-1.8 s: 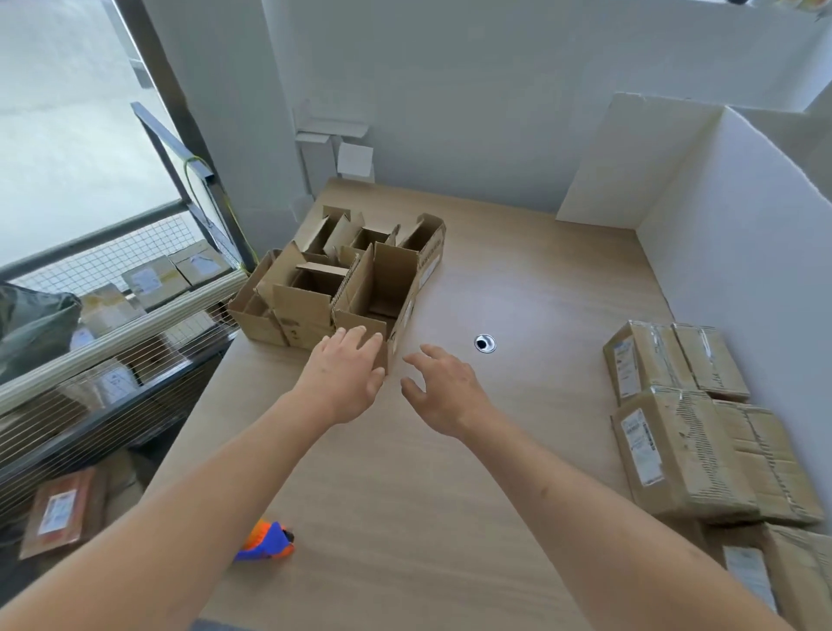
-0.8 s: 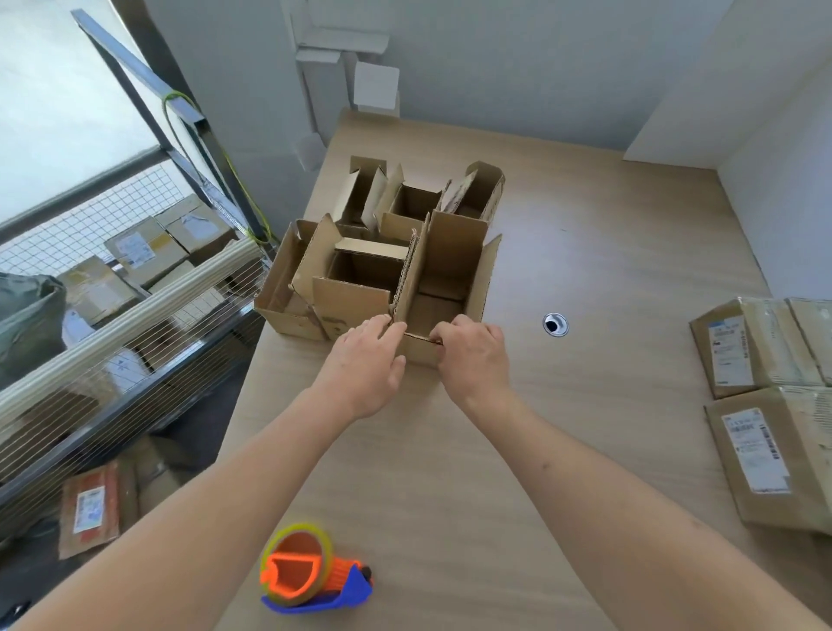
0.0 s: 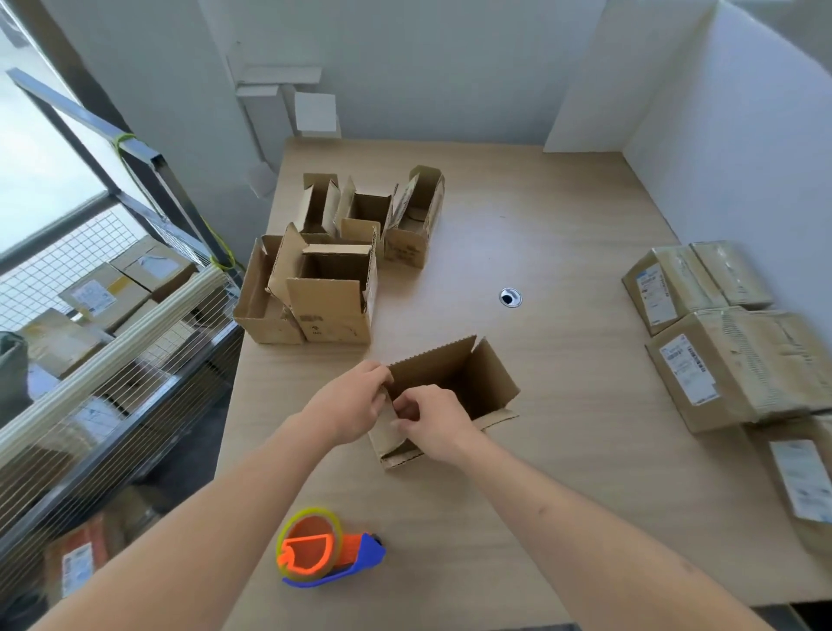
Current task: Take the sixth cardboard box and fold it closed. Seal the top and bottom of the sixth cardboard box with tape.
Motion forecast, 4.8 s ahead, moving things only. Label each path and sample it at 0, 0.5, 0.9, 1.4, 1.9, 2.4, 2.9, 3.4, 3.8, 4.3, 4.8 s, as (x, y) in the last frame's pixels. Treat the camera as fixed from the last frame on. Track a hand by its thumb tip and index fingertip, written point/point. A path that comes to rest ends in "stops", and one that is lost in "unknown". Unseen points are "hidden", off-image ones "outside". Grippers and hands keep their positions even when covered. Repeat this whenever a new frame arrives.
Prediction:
small brown cardboard box: (442, 397) (441, 412) (437, 416) (446, 423) (422, 452) (404, 447) (398, 442) (396, 447) (403, 463) stops
blue and orange tape dispenser: (326, 550) (326, 550) (326, 550) (326, 550) (326, 550) (326, 550) (336, 541) (314, 484) (357, 447) (369, 446) (361, 454)
left hand: (381, 394)/(391, 382) (386, 428)/(412, 362) (386, 424)/(402, 350) (414, 423)/(411, 391) (371, 468)/(395, 422) (355, 474)/(369, 435) (331, 588)/(347, 513) (298, 537)/(310, 476) (332, 487)/(377, 442) (340, 487)/(398, 445) (348, 490)/(388, 447)
right hand: (393, 421)/(391, 407) (472, 408)/(480, 382) (475, 426)/(490, 378) (458, 458)/(449, 429) (432, 456)/(433, 414) (424, 447)/(421, 413) (418, 444)/(416, 411) (415, 449)/(412, 414) (436, 460)/(423, 417) (421, 453)/(411, 440) (416, 447)/(411, 450)

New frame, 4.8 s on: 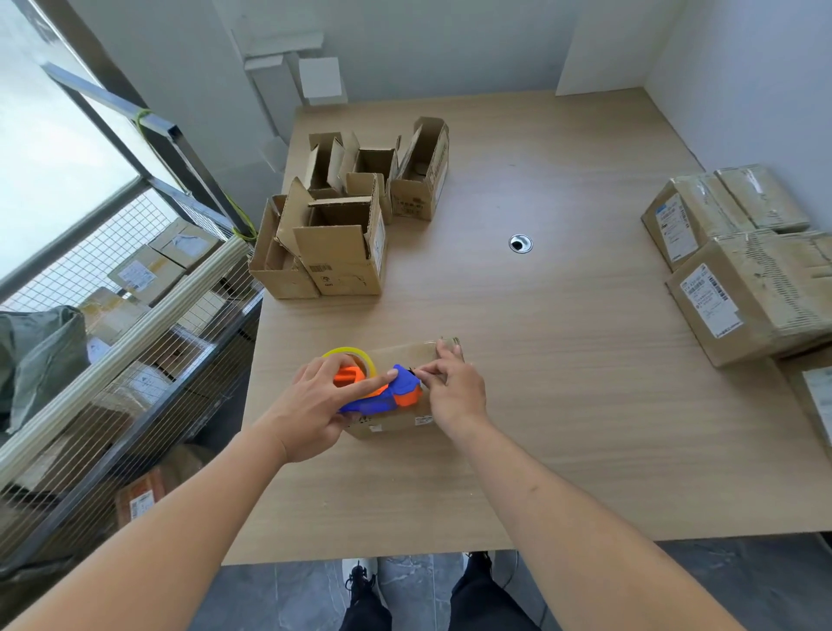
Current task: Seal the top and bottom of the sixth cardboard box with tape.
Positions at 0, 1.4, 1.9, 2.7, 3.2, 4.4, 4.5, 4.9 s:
small brown cardboard box: (400, 386) (414, 385) (409, 384) (387, 387) (383, 387) (439, 380) stops
blue and orange tape dispenser: (369, 385) (372, 383) (371, 383) (315, 390) (275, 396) (326, 421) (331, 421) (320, 430)
left hand: (355, 410)/(387, 367) (359, 405)/(392, 364) (357, 407)/(392, 367) (318, 376)/(344, 357) (276, 386)/(301, 371) (324, 403)/(344, 390) (331, 403)/(350, 393) (318, 412)/(336, 403)
right hand: (419, 374)/(414, 377) (471, 371)/(466, 370) (472, 352)/(469, 338) (439, 356)/(433, 337) (436, 357)/(431, 337) (386, 381)/(401, 341) (385, 383)/(401, 341) (379, 398)/(400, 346)

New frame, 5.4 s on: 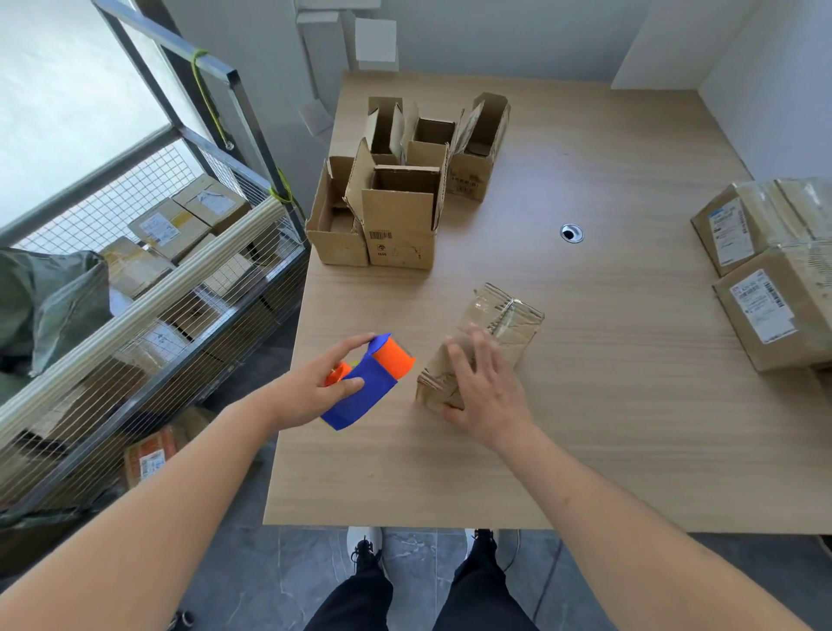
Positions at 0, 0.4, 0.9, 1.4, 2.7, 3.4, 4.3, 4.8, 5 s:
small brown cardboard box: (480, 347) (453, 354) (456, 358) (456, 358) (456, 358) (461, 349) stops
blue and orange tape dispenser: (365, 381) (365, 390) (383, 405) (397, 414) (375, 413) (388, 416) (374, 429) (389, 429) (389, 425)
left hand: (364, 377)/(376, 332) (351, 408)/(384, 351) (364, 419)/(407, 366) (378, 422)/(429, 373) (378, 398)/(409, 376) (388, 401)/(421, 380) (365, 419)/(399, 392) (398, 404)/(407, 391) (399, 397)/(400, 402)
right hand: (444, 411)/(454, 341) (464, 414)/(438, 363) (430, 381)/(419, 375) (447, 385)/(446, 381) (501, 400)/(496, 398) (467, 406)/(484, 392) (446, 413)/(441, 366) (435, 409)/(434, 369) (433, 406)/(436, 372)

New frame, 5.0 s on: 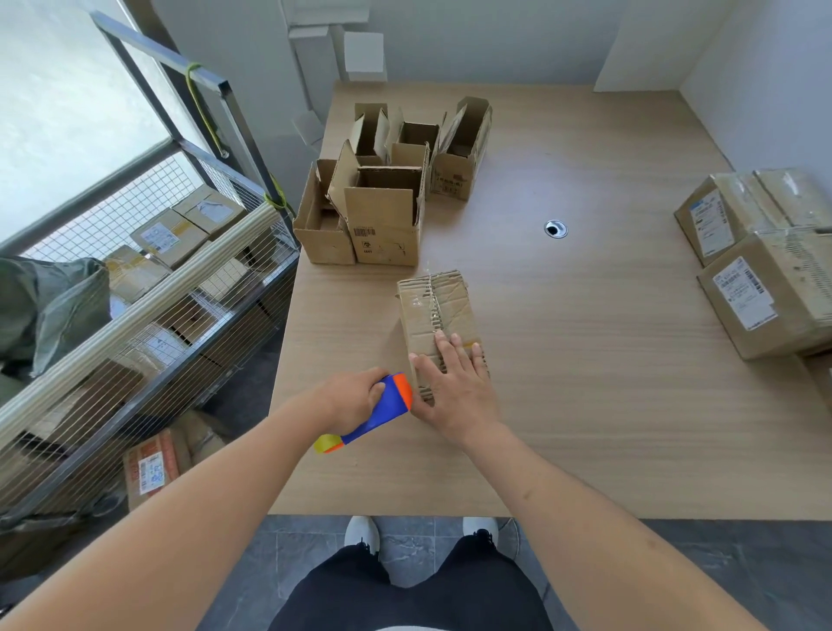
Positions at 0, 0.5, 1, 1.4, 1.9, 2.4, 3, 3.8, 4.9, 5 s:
small brown cardboard box: (441, 338) (446, 339) (465, 355) (456, 337) (446, 324) (446, 322) (427, 328) stops
blue and orange tape dispenser: (369, 411) (350, 384) (329, 374) (323, 370) (337, 361) (340, 362) (343, 376) (362, 393) (346, 381) (350, 378)
left hand: (378, 384)/(381, 389) (352, 375)/(353, 333) (324, 380)/(329, 322) (318, 376)/(325, 319) (331, 367)/(342, 311) (335, 367)/(350, 314) (326, 392)/(360, 342) (347, 402)/(386, 359) (346, 365)/(376, 345) (349, 362)/(379, 343)
right hand: (411, 391)/(416, 359) (436, 414)/(434, 339) (430, 370)/(445, 347) (402, 361)/(412, 327) (405, 364)/(410, 342) (409, 388)/(421, 357) (401, 363)/(388, 341) (410, 380)/(408, 375) (471, 367)/(469, 370) (469, 369)/(467, 372)

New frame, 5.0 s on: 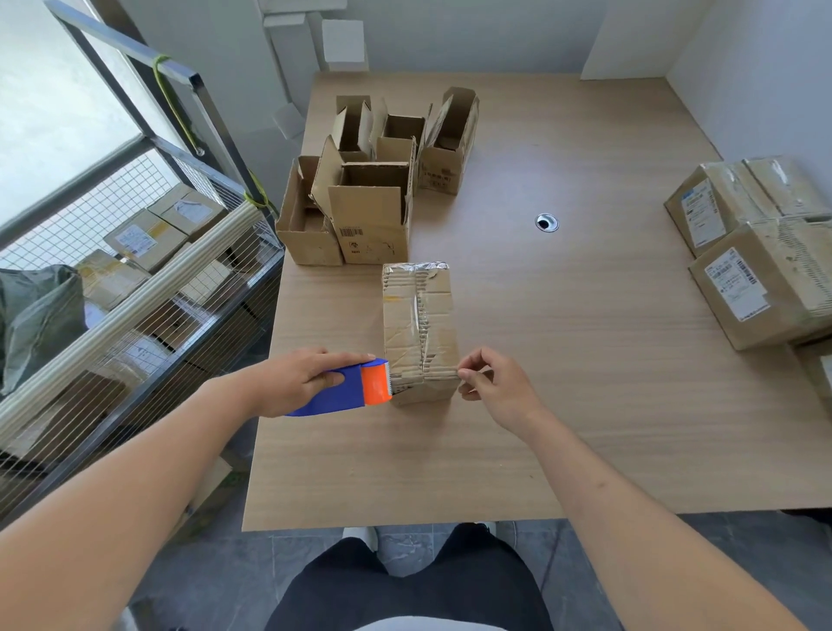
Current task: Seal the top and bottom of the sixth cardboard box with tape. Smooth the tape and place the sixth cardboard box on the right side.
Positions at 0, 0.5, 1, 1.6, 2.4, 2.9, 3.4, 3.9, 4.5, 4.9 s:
small brown cardboard box: (420, 330) (420, 330) (420, 322) (423, 319) (424, 321) (427, 321) (428, 338) (427, 335) (427, 339) (448, 340)
blue and orange tape dispenser: (342, 388) (348, 382) (362, 385) (340, 404) (349, 406) (361, 400) (340, 404) stops
left hand: (341, 371)/(371, 351) (346, 367)/(379, 346) (356, 371)/(387, 348) (331, 392)/(358, 364) (352, 397)/(355, 365) (366, 387)/(365, 357) (419, 406)/(419, 402) (416, 409)/(424, 405) (404, 408)/(420, 394) (469, 379)/(459, 393)
right hand: (465, 373)/(464, 377) (458, 372)/(465, 355) (441, 353)/(431, 333) (410, 363)/(408, 321) (403, 374)/(404, 322) (399, 382)/(405, 323) (432, 410)/(430, 337) (481, 389)/(479, 385) (488, 387)/(482, 373) (483, 414)/(496, 339)

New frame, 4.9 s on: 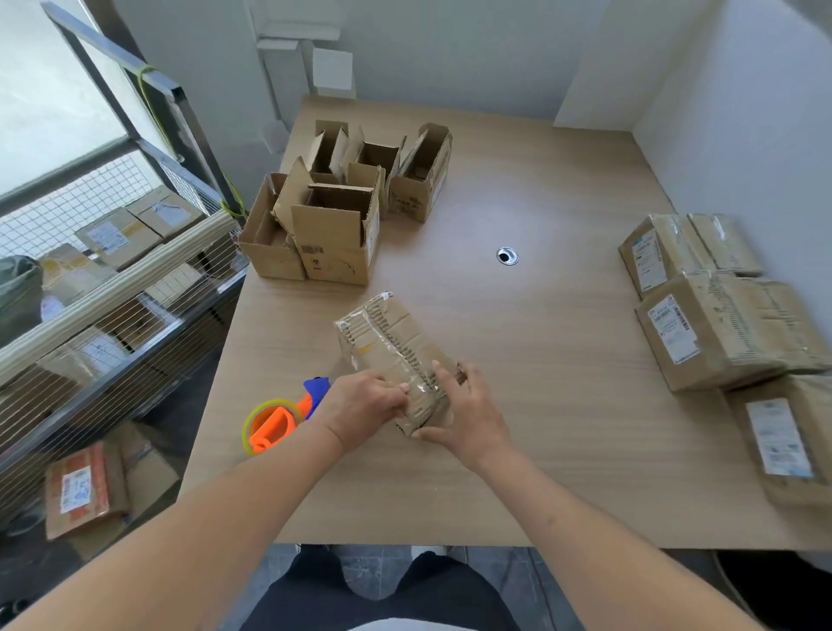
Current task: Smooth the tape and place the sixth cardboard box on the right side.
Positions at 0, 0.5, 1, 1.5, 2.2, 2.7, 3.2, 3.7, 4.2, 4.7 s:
small brown cardboard box: (397, 362) (410, 375) (420, 384) (426, 379) (422, 362) (427, 354) (429, 349) (419, 349) (415, 339) (413, 326)
left hand: (403, 401)/(394, 414) (385, 401)/(408, 370) (395, 418)/(401, 383) (391, 438)/(395, 391) (395, 435)/(399, 392) (384, 409)/(406, 388) (390, 403)/(410, 390) (382, 405)/(407, 387) (367, 387)/(404, 367) (353, 368)/(362, 327)
right hand: (414, 436)/(436, 364) (433, 444)/(454, 350) (486, 418)/(462, 350) (437, 428)/(440, 362) (401, 436)/(422, 396) (448, 408)/(456, 385) (444, 408)/(463, 380) (422, 395)/(466, 360) (386, 398)/(458, 345) (383, 382)/(443, 322)

